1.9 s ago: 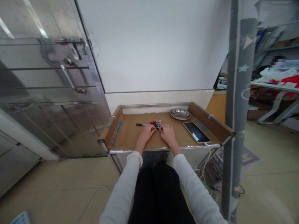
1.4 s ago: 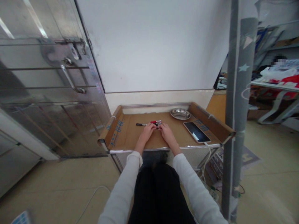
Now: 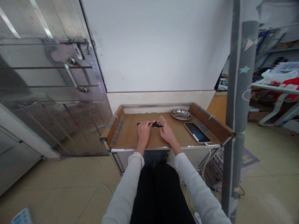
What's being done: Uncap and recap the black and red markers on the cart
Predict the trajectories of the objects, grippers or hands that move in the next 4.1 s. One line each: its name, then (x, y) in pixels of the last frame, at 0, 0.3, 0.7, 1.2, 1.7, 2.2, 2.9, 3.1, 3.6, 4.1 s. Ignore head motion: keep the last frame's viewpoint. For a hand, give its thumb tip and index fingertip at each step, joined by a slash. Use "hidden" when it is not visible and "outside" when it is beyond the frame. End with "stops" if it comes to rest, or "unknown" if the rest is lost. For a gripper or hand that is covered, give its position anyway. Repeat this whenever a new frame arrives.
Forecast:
black marker: (149, 124) (144, 126) stops
black marker: (157, 126) (157, 126) (157, 126) (158, 126) (159, 127) (152, 125) (141, 125) stops
left hand: (151, 125)/(151, 124) (144, 126)/(146, 125) (150, 126)/(152, 125) (156, 128)/(157, 128) (159, 130)/(158, 127) (153, 127)/(153, 126) (156, 126)/(156, 125) (157, 126)/(157, 126) (157, 125)/(159, 126) (157, 123)/(158, 123)
right hand: (162, 128)/(159, 119) (164, 128)/(162, 126) (163, 127)/(162, 126) (159, 128)/(158, 128) (168, 127)/(167, 126) (161, 128)/(157, 118) (163, 126)/(163, 124) (162, 126)/(162, 125) (162, 126)/(160, 126) (163, 124)/(161, 123)

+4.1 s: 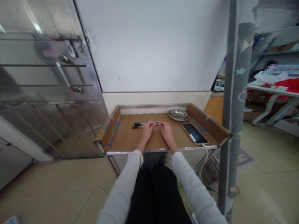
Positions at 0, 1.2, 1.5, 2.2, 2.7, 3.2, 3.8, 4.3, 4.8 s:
black marker: (156, 124) (157, 126) (146, 126) (137, 128) stops
red marker: (155, 122) (155, 122) (155, 122) (155, 122) (156, 123) (156, 123) (156, 125) (139, 129) (131, 130)
left hand: (155, 124)/(156, 124) (157, 127)/(157, 126) (149, 126)/(148, 125) (151, 125)/(151, 125) (154, 126)/(154, 126) (153, 123)/(155, 122) (157, 126)/(158, 125) (143, 131)/(143, 129) (146, 137)/(147, 137)
right hand: (161, 125)/(158, 124) (161, 127)/(159, 125) (161, 128)/(158, 120) (160, 126)/(159, 124) (159, 126)/(159, 126) (158, 125)/(156, 125) (162, 125)/(161, 125) (158, 130)/(158, 122) (159, 131)/(158, 128)

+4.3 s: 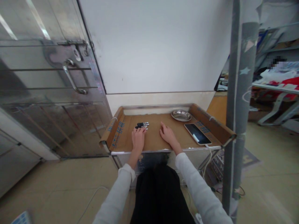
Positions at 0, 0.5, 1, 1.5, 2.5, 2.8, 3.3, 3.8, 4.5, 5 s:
black marker: (140, 128) (140, 128) (140, 128) (140, 128) (140, 128) (140, 128) (140, 128) (142, 126) (156, 120) (156, 117)
red marker: (142, 129) (134, 130) (134, 130) (135, 131) (158, 116) (157, 119) stops
left hand: (145, 131)/(146, 129) (148, 137)/(150, 137) (148, 137)/(150, 137) (135, 132)/(134, 129) (153, 112)/(153, 109) (154, 119)/(154, 118) (157, 127)/(157, 126) (144, 124)/(143, 123) (154, 120)/(154, 115) (149, 115)/(146, 112)
right hand: (161, 130)/(161, 123) (162, 132)/(161, 128) (162, 132)/(160, 128) (162, 131)/(160, 128) (161, 121)/(160, 119) (160, 123)/(159, 121) (159, 127)/(159, 127) (167, 120)/(165, 120) (159, 121)/(157, 120) (164, 122)/(162, 119)

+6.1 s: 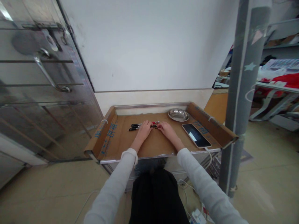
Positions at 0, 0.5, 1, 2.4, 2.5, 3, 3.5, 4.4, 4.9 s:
black marker: (137, 127) (137, 127) (137, 127) (137, 127) (137, 127) (137, 127) (137, 127) (137, 128) (149, 128)
black marker: (134, 129) (135, 130) (142, 128) (157, 130) (157, 130) (155, 130) stops
left hand: (152, 128)/(153, 127) (132, 133)/(133, 131) (143, 128)/(142, 126) (161, 131)/(162, 130) (160, 130)/(161, 130) (154, 133)/(155, 132) (152, 131)/(154, 129) (136, 129)/(136, 128) (152, 127)/(151, 123)
right hand: (159, 128)/(157, 128) (156, 129)/(154, 128) (148, 128)/(144, 126) (161, 128)/(157, 124) (161, 130)/(157, 123) (160, 127)/(156, 124) (162, 129)/(158, 127) (160, 130)/(157, 128) (152, 127)/(150, 128)

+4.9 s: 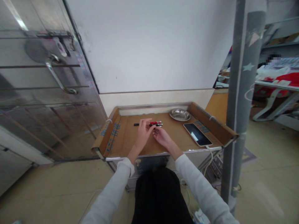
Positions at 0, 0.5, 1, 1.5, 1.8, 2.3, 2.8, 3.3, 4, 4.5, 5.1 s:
black marker: (137, 124) (137, 124) (137, 124) (137, 124) (140, 124) (151, 132) (157, 130) (157, 128) (156, 132) stops
black marker: (152, 126) (156, 127) stops
left hand: (154, 126)/(153, 122) (148, 122)/(147, 120) (152, 131)/(154, 129) (155, 131)/(156, 132) (145, 127)/(146, 124) (149, 133)/(151, 132) (158, 129)/(159, 125) (150, 125)/(150, 121) (152, 135)/(156, 132) (152, 130)/(154, 130) (141, 130)/(142, 128)
right hand: (154, 126)/(152, 127) (163, 129)/(161, 127) (157, 134)/(154, 130) (163, 131)/(161, 130) (166, 131)/(164, 130) (159, 126)/(156, 125) (159, 131)/(159, 130) (163, 131)/(160, 128) (158, 136)/(154, 135) (164, 132)/(160, 131) (167, 130)/(166, 126)

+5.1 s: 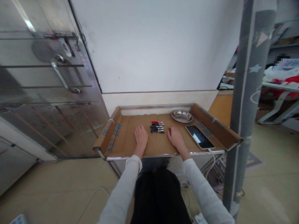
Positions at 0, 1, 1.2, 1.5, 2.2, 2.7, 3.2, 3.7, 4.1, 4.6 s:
black marker: (157, 131) (157, 131) (158, 130) (158, 129) (159, 129) (157, 126) (140, 124) (140, 127) stops
left hand: (143, 130)/(144, 128) (155, 133)/(154, 133) (156, 131)/(156, 131) (158, 131)/(158, 131) (158, 131)/(159, 128) (157, 130)/(159, 127) (142, 125)/(144, 125) (155, 132)/(155, 130) (157, 133)/(157, 133) (157, 132)/(158, 128)
right hand: (168, 131)/(167, 127) (164, 133)/(163, 132) (164, 130)/(163, 130) (161, 130)/(160, 130) (167, 129)/(165, 129) (165, 128)/(163, 125) (164, 129)/(161, 129) (163, 131)/(163, 131) (160, 132)/(159, 132) (166, 129)/(164, 129)

